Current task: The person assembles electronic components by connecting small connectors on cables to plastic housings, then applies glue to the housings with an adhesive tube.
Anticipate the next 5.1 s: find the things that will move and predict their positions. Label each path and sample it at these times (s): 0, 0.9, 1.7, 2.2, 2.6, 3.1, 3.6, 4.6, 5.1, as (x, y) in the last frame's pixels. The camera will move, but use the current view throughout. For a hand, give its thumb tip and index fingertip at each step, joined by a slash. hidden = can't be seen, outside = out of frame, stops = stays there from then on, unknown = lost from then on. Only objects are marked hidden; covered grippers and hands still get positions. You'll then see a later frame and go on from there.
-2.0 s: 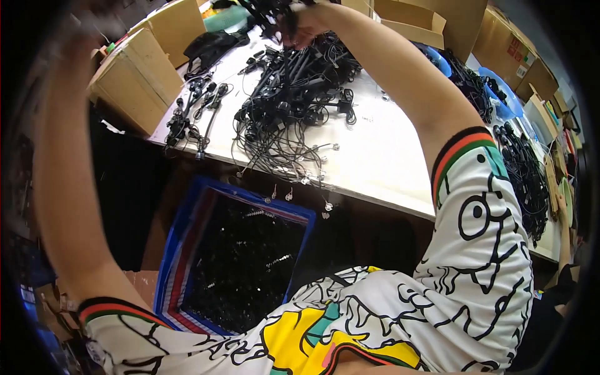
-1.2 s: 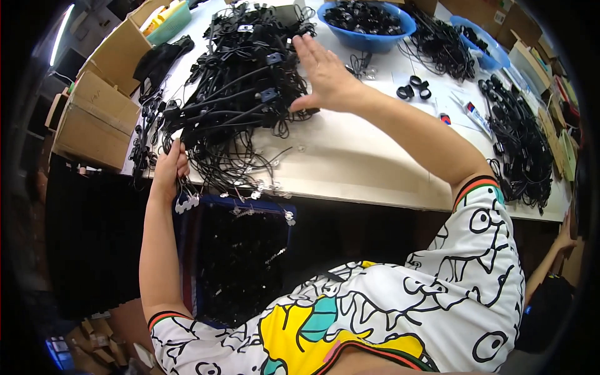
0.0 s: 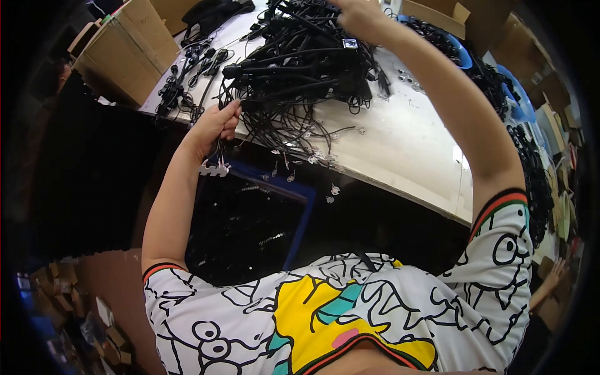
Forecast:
bundle of black gooseneck lamps with cables: (295, 66) (299, 59) (307, 44) (303, 38) (296, 62) (298, 64) (297, 52) stops
left hand: (240, 100)/(240, 114) (284, 115)/(278, 131) (294, 110)/(289, 125) (305, 76)/(302, 87) (296, 81)/(302, 87) (278, 66)/(298, 83) (259, 84)/(274, 94) (260, 93)/(263, 80) (268, 78)/(270, 79)
right hand: (336, 17)/outside (277, 15)/(266, 11) (327, 97)/(309, 61) (334, 65)/(317, 38) (340, 88)/(333, 78) (325, 130)/(325, 123) (354, 92)/(351, 94) (282, 83)/(280, 87) (284, 72)/(284, 72)

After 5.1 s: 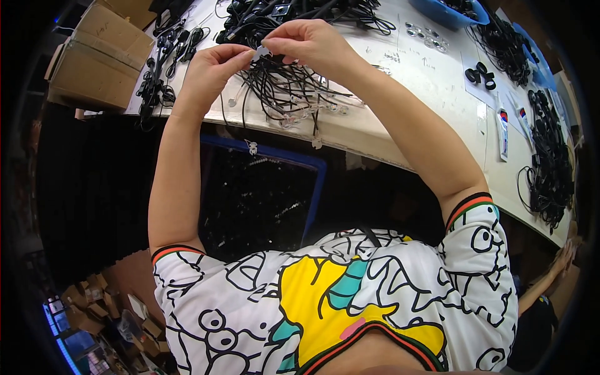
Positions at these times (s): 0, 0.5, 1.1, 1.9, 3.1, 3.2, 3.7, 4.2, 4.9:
left hand: (251, 53)/(254, 52) (228, 49)/(238, 49) (258, 106)/(251, 87) (268, 72)/(270, 65) (256, 53)/(257, 53) unknown
right hand: (269, 44)/(269, 42) (256, 37)/(259, 46) (327, 92)/(327, 84) (288, 58)/(290, 60) (267, 49)/(274, 51) unknown

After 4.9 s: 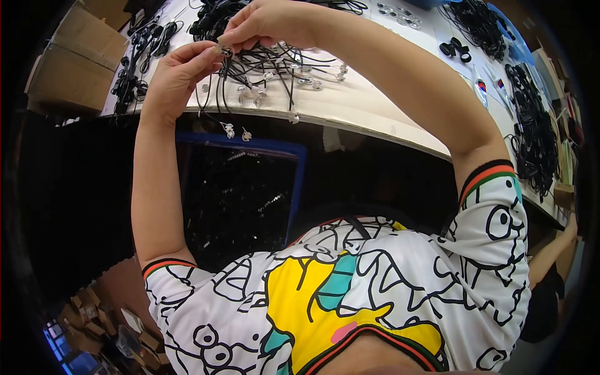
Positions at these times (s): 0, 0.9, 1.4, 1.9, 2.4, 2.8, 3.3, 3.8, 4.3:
left hand: (213, 49)/(218, 47) (288, 66)/(280, 46) (284, 47)/(280, 43) (295, 55)/(289, 54) (289, 57)/(287, 54) (288, 59)/(291, 56) (286, 65)/(292, 63) outside outside
right hand: (221, 41)/(227, 48) (325, 55)/(325, 55) (300, 42)/(300, 46) (316, 46)/(324, 47) (306, 57)/(307, 55) (308, 56)/(308, 61) (302, 63)/(304, 72) (313, 74)/(291, 45) (309, 78)/(293, 69)

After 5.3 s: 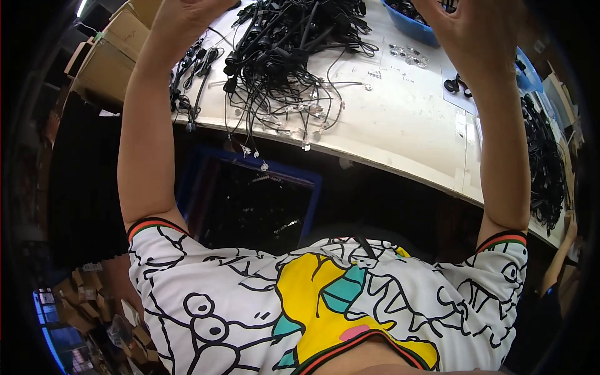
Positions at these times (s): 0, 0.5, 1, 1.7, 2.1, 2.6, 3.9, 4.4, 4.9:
black gooseneck lamp with cable: (292, 17) (312, 20) (330, 80) (284, 92) (294, 94) stops
black gooseneck lamp with cable: hidden hidden (252, 32) outside outside (410, 11) (495, 9) (567, 187) (362, 184)
left hand: outside (278, 25)/(273, 24) (250, 45)/(238, 55) outside outside outside (205, 49)/(192, 44) unknown
right hand: outside (398, 10)/outside (369, 84)/(377, 85) (314, 90)/(315, 88) (323, 63)/(318, 45) (402, 18)/(403, 23) unknown

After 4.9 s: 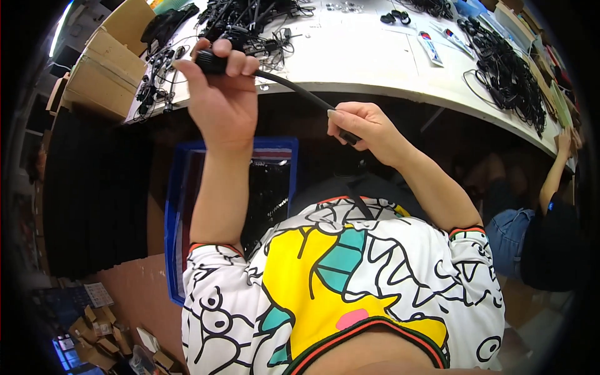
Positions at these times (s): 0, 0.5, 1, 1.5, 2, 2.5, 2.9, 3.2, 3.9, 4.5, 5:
black gooseneck lamp with cable: (291, 85) (301, 131) (225, 130) (247, 121) (351, 139) (363, 132) (355, 123) (360, 126) (342, 121) (338, 123) (341, 119)
left hand: (167, 67)/(204, 41) (221, 114)/(241, 90) (175, 126)/(186, 102) (199, 106)/(221, 81) (343, 137)/(347, 115) (336, 127)/(342, 115) (325, 109)/(325, 107) (333, 114)/(331, 117) (331, 119)/(326, 122) (330, 122)/(324, 125) (334, 118)/(334, 118)
right hand: (333, 115)/(333, 136) (351, 172)/(353, 149) (363, 174)/(363, 173) (365, 162)/(364, 153) (356, 120)/(356, 118) (362, 100)/(354, 110) (348, 111)/(347, 125) (352, 113)/(351, 122) (349, 115)/(347, 122) (344, 123)/(345, 125) (348, 116)/(345, 122)

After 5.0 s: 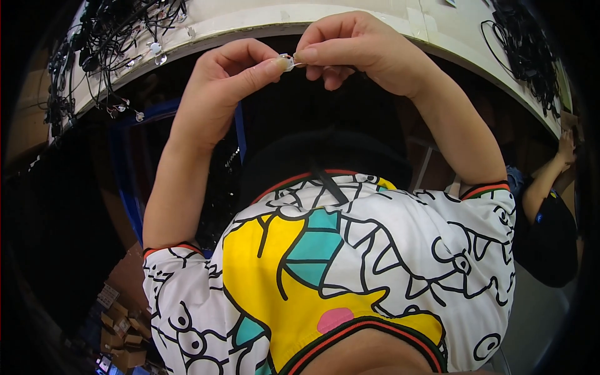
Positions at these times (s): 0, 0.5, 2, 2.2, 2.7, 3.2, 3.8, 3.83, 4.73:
black gooseneck lamp with cable: (294, 63) (298, 51) (296, 30) (323, 65) (283, 52) (292, 61) (283, 69) (284, 68) (261, 53)
white adhesive tube: outside outside outside outside outside outside (395, 98) (395, 97) (374, 96)
left hand: (281, 65)/(283, 63) (283, 49)/(286, 55) (280, 30)/(287, 33) (322, 79)/(304, 46) (314, 58)/(303, 41) (317, 72)/(310, 63) (320, 82)/(299, 70) (320, 82)/(299, 70) (300, 58)/(290, 46)
right hand: (305, 57)/(301, 64) (316, 52)/(308, 47) (310, 45)/(305, 36) (320, 32)/(314, 28) outside outside (346, 73)/(347, 89) (346, 73)/(345, 89) (334, 66)/(334, 84)

